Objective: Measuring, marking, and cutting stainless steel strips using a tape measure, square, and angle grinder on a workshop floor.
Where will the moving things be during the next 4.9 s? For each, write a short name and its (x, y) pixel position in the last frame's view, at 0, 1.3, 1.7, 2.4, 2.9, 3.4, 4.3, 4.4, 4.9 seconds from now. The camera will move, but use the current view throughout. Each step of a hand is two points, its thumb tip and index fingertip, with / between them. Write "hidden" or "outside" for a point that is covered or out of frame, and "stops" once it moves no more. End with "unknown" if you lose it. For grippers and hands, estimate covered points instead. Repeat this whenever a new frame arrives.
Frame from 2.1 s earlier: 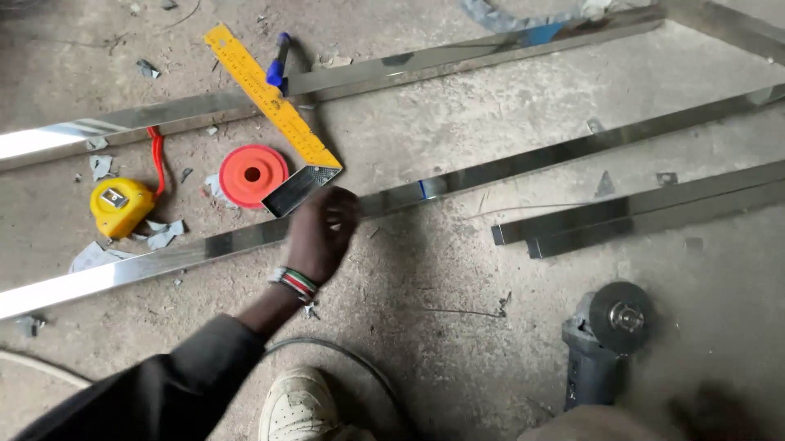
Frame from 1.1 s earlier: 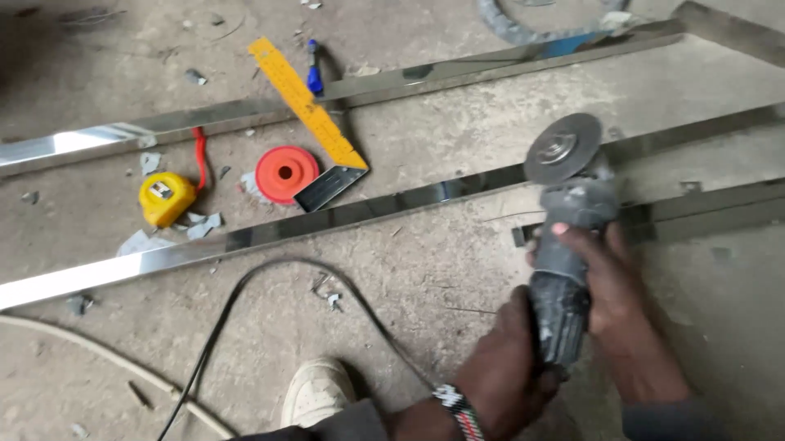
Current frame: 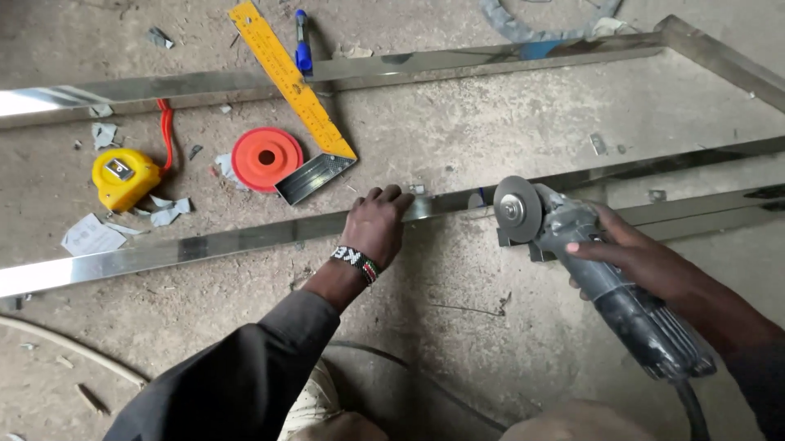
gray angle grinder: (599, 272) (581, 253) (577, 262) (581, 255) (593, 282) (586, 283) (575, 256) (573, 252) (581, 269)
shiny steel square tube: (282, 233) (260, 232) (264, 233) (257, 240) (284, 235) (275, 236) (256, 238) (254, 238) (261, 238)
right hand: (577, 246)/(574, 201) (549, 229)/(559, 190) (546, 242)/(553, 207) (555, 237)/(552, 190) (565, 261)/(570, 206) (559, 262)/(566, 209) (547, 236)/(553, 197) (543, 232)/(547, 198) (554, 256)/(551, 212)

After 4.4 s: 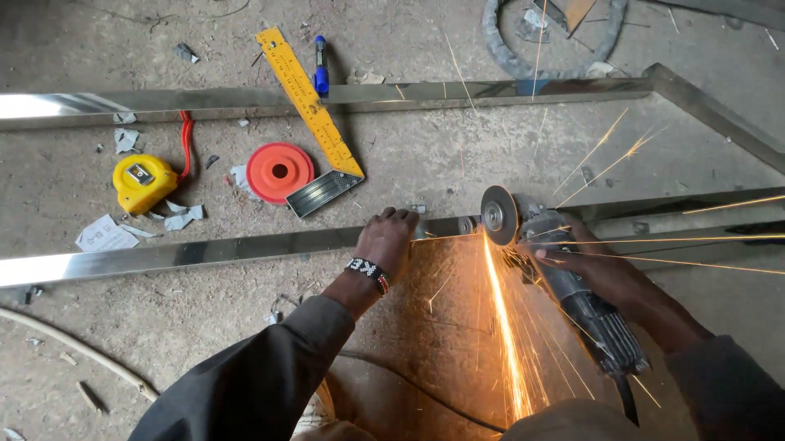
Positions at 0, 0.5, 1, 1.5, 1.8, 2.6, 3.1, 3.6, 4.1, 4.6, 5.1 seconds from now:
gray angle grinder: (567, 276) (573, 292) (567, 282) (586, 291) (579, 301) (567, 289) (559, 277) (560, 287) (560, 277) (568, 279) (587, 290)
shiny steel square tube: (276, 245) (282, 245) (280, 247) (293, 239) (292, 230) (281, 234) (270, 232) (271, 233) (263, 235) (264, 238) (287, 247)
right hand: (543, 256)/(545, 224) (551, 278)/(548, 237) (523, 261)/(545, 218) (561, 265)/(566, 226) (552, 280)/(565, 233) (543, 266)/(563, 231) (545, 253)/(557, 212) (540, 265)/(548, 231) (527, 253)/(543, 219) (542, 254)/(554, 219) (566, 270)/(561, 231)

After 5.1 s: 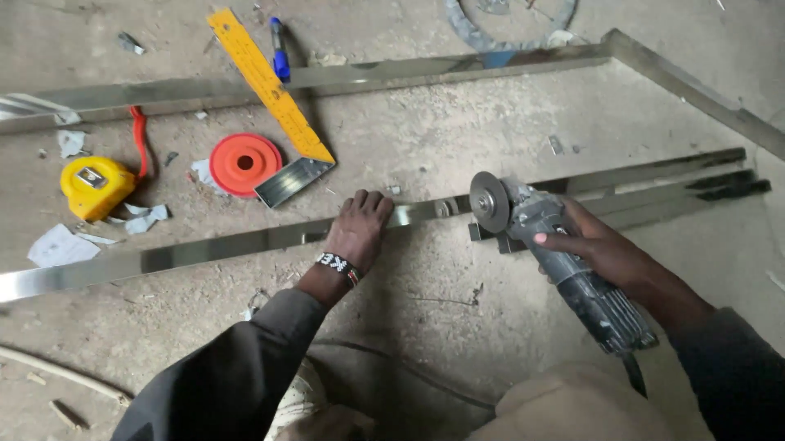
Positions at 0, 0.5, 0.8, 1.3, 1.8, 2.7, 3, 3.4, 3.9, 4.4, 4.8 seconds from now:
gray angle grinder: (564, 260) (555, 280) (556, 276) (552, 262) (548, 270) (549, 273) (547, 245) (506, 207) (510, 233) (533, 278) (584, 320)
shiny steel square tube: (258, 241) (259, 242) (257, 241) (251, 245) (243, 245) (240, 249) (216, 283) stops
left hand: (380, 220)/(387, 208) (381, 229)/(388, 212) (379, 228)/(388, 215) (385, 233)/(388, 216) (387, 236)/(387, 215) (381, 235)/(389, 216) (444, 264)/(432, 233) (487, 328)/(476, 227) (511, 344)/(519, 298) (548, 376)/(523, 331) (456, 298)/(465, 277)
right hand: (544, 241)/(537, 203) (527, 252)/(535, 220) (528, 253)/(544, 220) (521, 231)/(525, 210) (525, 241)/(530, 219) (521, 246)/(533, 218) (531, 211)/(538, 196) (510, 183)/(504, 171) (512, 210)/(508, 195) (522, 289)/(510, 265) (576, 347)/(586, 308)

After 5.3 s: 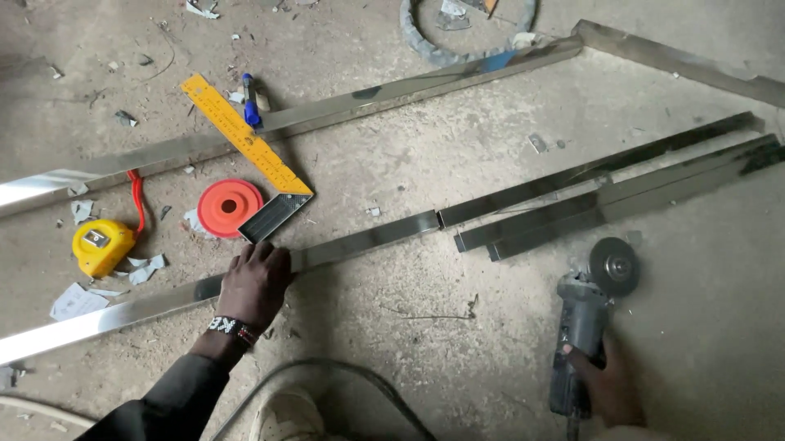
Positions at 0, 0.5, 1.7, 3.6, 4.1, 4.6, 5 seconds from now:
gray angle grinder: (583, 325) (576, 325) (593, 271) stops
yellow tape measure: (102, 246) (102, 246) (228, 273) (5, 420) outside outside outside
shiny steel square tube: (221, 285) (295, 242) (337, 214) stops
left hand: (291, 274)/(283, 263) (363, 198)/(380, 184) (187, 250)/(195, 251) (18, 362)/(4, 389) outside/(13, 376) outside/(21, 371) outside/(11, 379)
right hand: (571, 354)/(582, 336) (506, 391)/(514, 366) (208, 263)/(213, 238) (476, 150)/(475, 147) unknown

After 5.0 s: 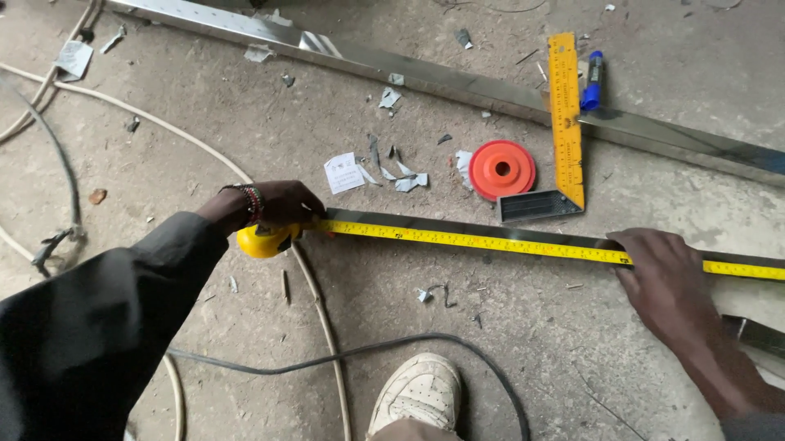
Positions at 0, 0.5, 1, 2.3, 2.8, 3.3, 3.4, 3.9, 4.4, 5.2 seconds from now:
yellow tape measure: (267, 236) (382, 312) (464, 358) (507, 121) (413, 142) (417, 176) (412, 183) (479, 231) (592, 314) (479, 231)
yellow try square with black handle: (567, 138) (567, 138) hidden (592, 91) (563, 86) stops
shiny steel square tube: (567, 240) (567, 240) (567, 240) (567, 240) (567, 240) (546, 274) (547, 277) (624, 405) stops
long shiny steel square tube: (478, 91) (478, 91) hidden (500, 115) (443, 132) (509, 200) (518, 198) (502, 234) (549, 247) (549, 247)
left hand: (307, 220)/(323, 221) (450, 298)/(444, 305) (535, 355)/(535, 341) (519, 124)/(519, 108) (464, 146)/(467, 127) (456, 181)/(464, 177) (459, 184)/(470, 184) (432, 186)/(435, 184) (615, 298)/(599, 297) unknown
right hand: (612, 276)/(611, 239) (614, 291)/(602, 264) (660, 345)/(639, 332) (639, 107)/(643, 91) outside/(783, 265) (713, 320)/(719, 290) (672, 317)/(677, 292) (637, 380)/(627, 365) outside outside

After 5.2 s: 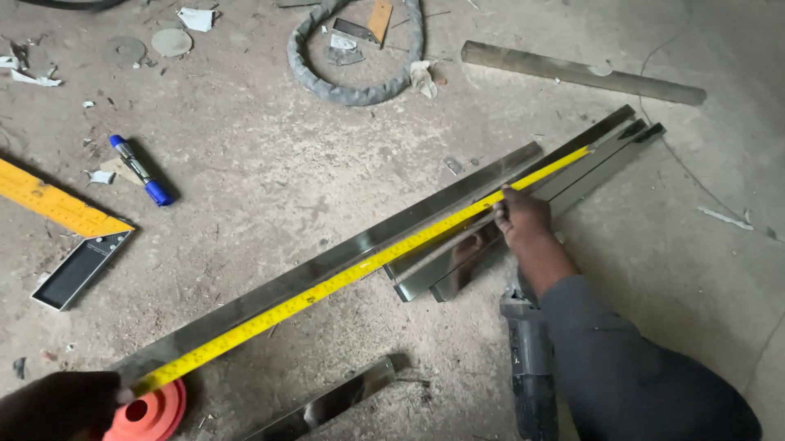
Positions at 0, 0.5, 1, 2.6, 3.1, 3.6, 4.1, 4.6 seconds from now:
blue marker pen: (139, 170) (139, 170) (139, 170) hidden hidden hidden (205, 273) (153, 311)
yellow tape measure: (80, 414) (50, 425) outside outside outside outside outside outside
right hand: (508, 187)/(510, 197) (458, 188)/(455, 198) (313, 184)/(314, 183) unknown

